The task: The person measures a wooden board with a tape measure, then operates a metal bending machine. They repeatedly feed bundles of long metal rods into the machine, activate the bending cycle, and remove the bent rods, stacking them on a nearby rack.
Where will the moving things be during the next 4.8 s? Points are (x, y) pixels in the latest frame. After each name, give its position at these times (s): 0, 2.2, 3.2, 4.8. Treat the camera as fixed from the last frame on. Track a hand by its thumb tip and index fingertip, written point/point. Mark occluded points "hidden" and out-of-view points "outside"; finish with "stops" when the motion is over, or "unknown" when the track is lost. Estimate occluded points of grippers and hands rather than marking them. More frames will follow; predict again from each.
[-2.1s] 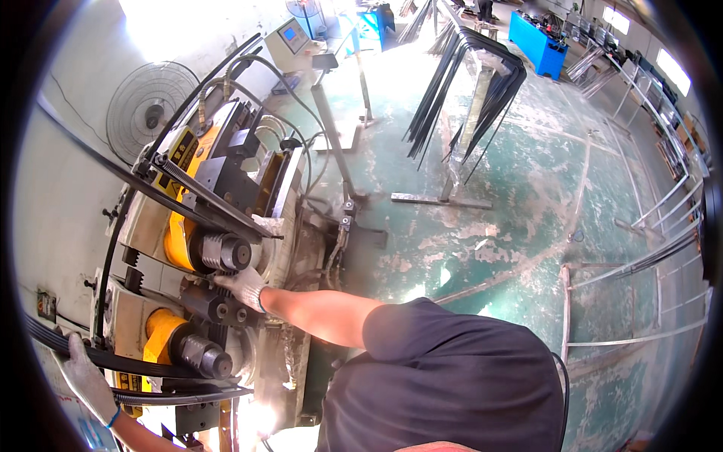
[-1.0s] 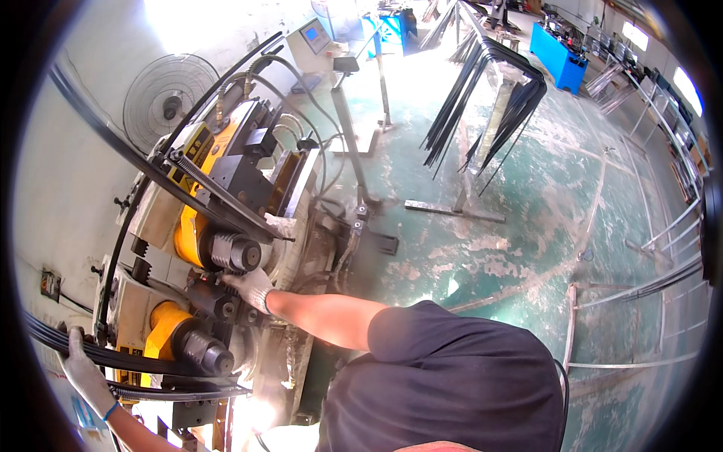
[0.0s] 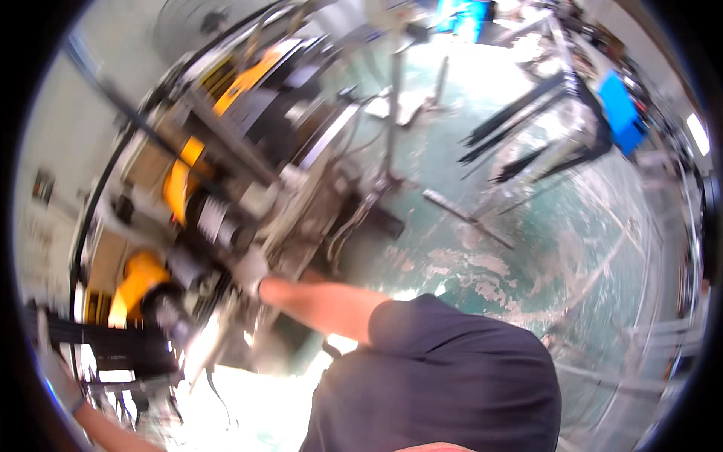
bundle of black metal rods: (220, 282) (565, 81) hidden hidden
right hand: (222, 250)/(230, 244) (573, 91)/(573, 91) outside outside

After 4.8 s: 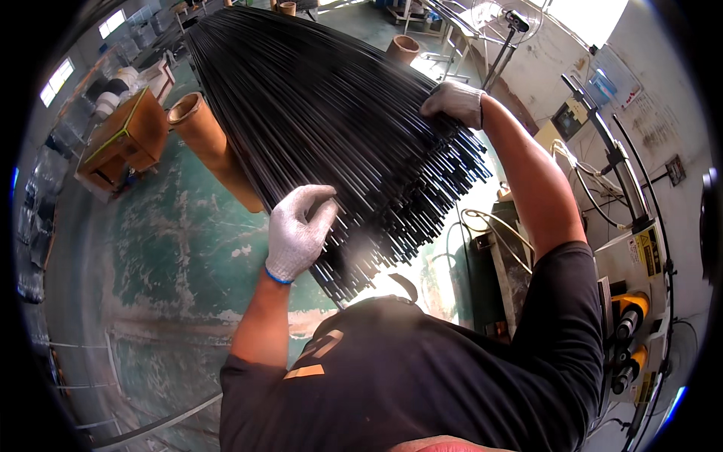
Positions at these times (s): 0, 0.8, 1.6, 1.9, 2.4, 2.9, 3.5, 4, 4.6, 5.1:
bundle of black metal rods: hidden (333, 78) (381, 133) (420, 205) (464, 314) (566, 324) (599, 339) (596, 344) stops
left hand: (331, 206)/(332, 194) (333, 210)/(333, 197) (417, 293)/(427, 290) (444, 223)/(459, 234) (518, 296)/(522, 297) (615, 253)/(618, 250) (603, 224)/(606, 225) (589, 229)/(586, 231) (589, 223)/(590, 229) (587, 230)/(586, 236)
right hand: (423, 112)/(423, 117) (402, 138)/(413, 132) (515, 355)/(524, 347) (521, 398)/(533, 400) outside/(521, 450) (527, 437)/(533, 441) (586, 400)/(584, 397) (605, 369)/(603, 365) (600, 368)/(597, 363) (598, 361)/(595, 358)

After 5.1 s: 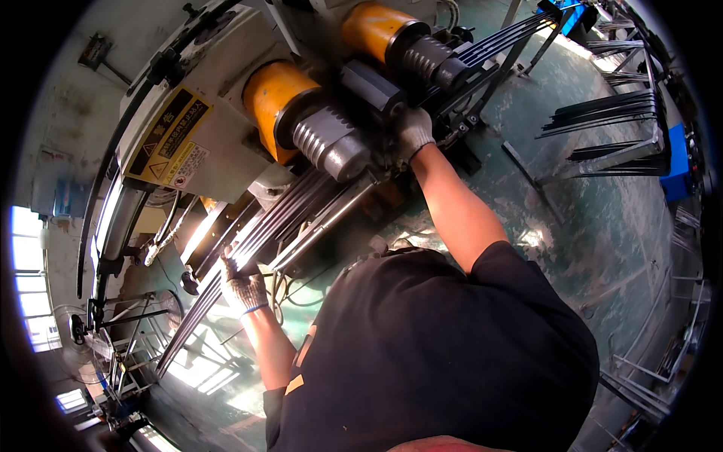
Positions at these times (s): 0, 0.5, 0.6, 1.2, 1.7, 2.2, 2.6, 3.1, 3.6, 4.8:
bundle of black metal rods: (373, 145) (330, 176) (329, 176) (318, 183) (310, 188) (345, 170) (366, 136) (361, 145) (374, 145) (374, 145)
left hand: (220, 259)/(226, 250) (207, 273)/(208, 267) (213, 268)/(216, 260) (200, 306)/(203, 286) (168, 362)/(168, 352) (164, 349)/(164, 343) (173, 321)/(177, 315) (158, 373)/(160, 359) (227, 340)/(233, 334) (304, 292)/(305, 290)
right hand: (393, 101)/(386, 105) (406, 95)/(395, 107) (414, 93)/(398, 107) (443, 155)/(438, 150) (426, 240)/(433, 252) (410, 255)/(419, 259) (398, 262)/(406, 262) (400, 268)/(410, 270) (413, 263)/(421, 267) (454, 254)/(459, 255)

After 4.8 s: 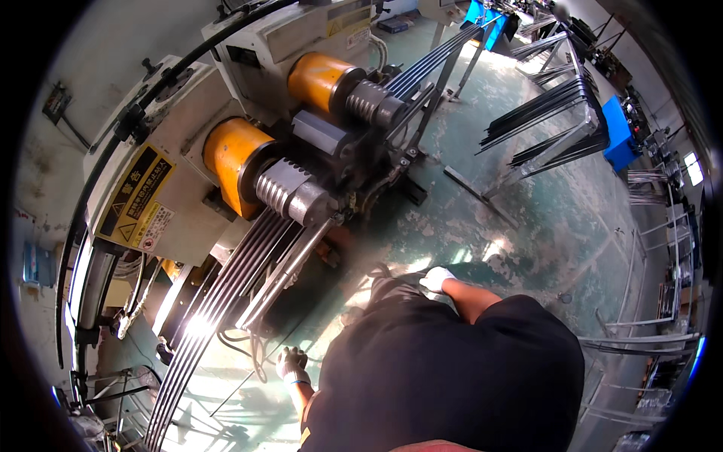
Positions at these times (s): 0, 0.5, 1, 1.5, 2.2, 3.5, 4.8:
bundle of black metal rods: (328, 175) (328, 175) (334, 174) (327, 184) (348, 156) (329, 181) (310, 186)
left hand: (284, 349)/(284, 346) (210, 364)/(220, 361) (83, 364)/(86, 339) (58, 187)/(62, 131) (185, 33)/(170, 38) outside (76, 141)/(89, 85)
right hand: (420, 280)/(425, 281) (384, 210)/(385, 205) (381, 145)/(368, 156) (343, 130)/(339, 127) (341, 123)/(337, 121) (334, 130)/(335, 122) (326, 151)/(322, 146)

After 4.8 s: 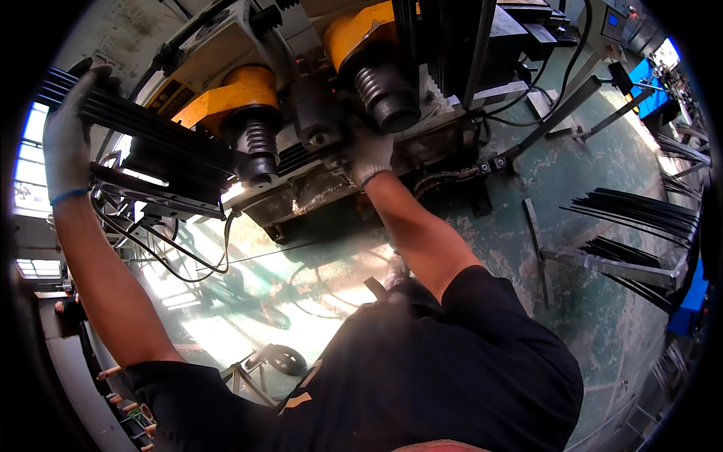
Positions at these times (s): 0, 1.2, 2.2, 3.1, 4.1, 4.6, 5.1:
bundle of black metal rods: (322, 147) (684, 288) (658, 278) hidden hidden hidden hidden
left hand: (94, 101)/(100, 66) (534, 302)/(536, 297) (512, 340)/(507, 334) outside outside stops
right hand: (351, 121)/(356, 113) (683, 282)/(685, 282) (654, 259)/(655, 257) (301, 370)/(294, 359) (178, 424)/(164, 411) (178, 434)/(180, 432) (181, 442)/(186, 439)

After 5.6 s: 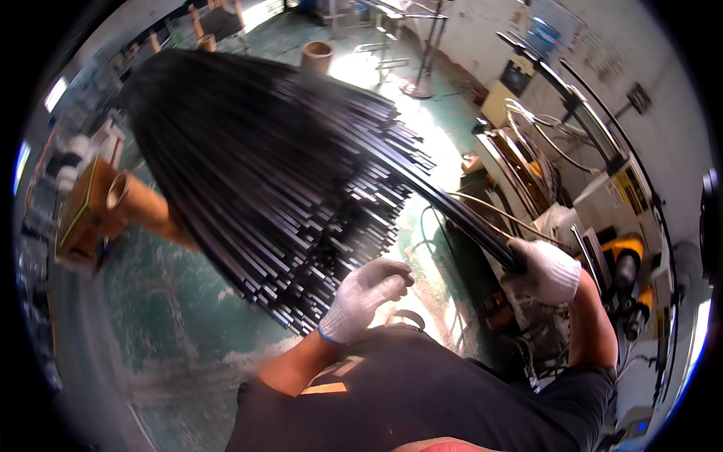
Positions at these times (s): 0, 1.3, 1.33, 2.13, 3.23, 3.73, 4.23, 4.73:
bundle of black metal rods: (339, 127) (574, 303) (578, 302) (598, 280) (593, 298) (593, 277) (577, 280) (589, 254)
left hand: (399, 277)/(407, 270) (610, 211)/(611, 205) (612, 207)/(613, 204) (574, 174)/(574, 176) (556, 177)/(559, 185) (567, 194)/(566, 198) (556, 180)/(555, 184) (553, 173)/(554, 177)
right hand: (510, 282)/(517, 266) (572, 401)/(573, 398) (574, 401)/(573, 398) (608, 332)/(607, 327) (600, 312)/(602, 314) (605, 330)/(603, 325) (564, 353)/(563, 353) (550, 345)/(546, 346)

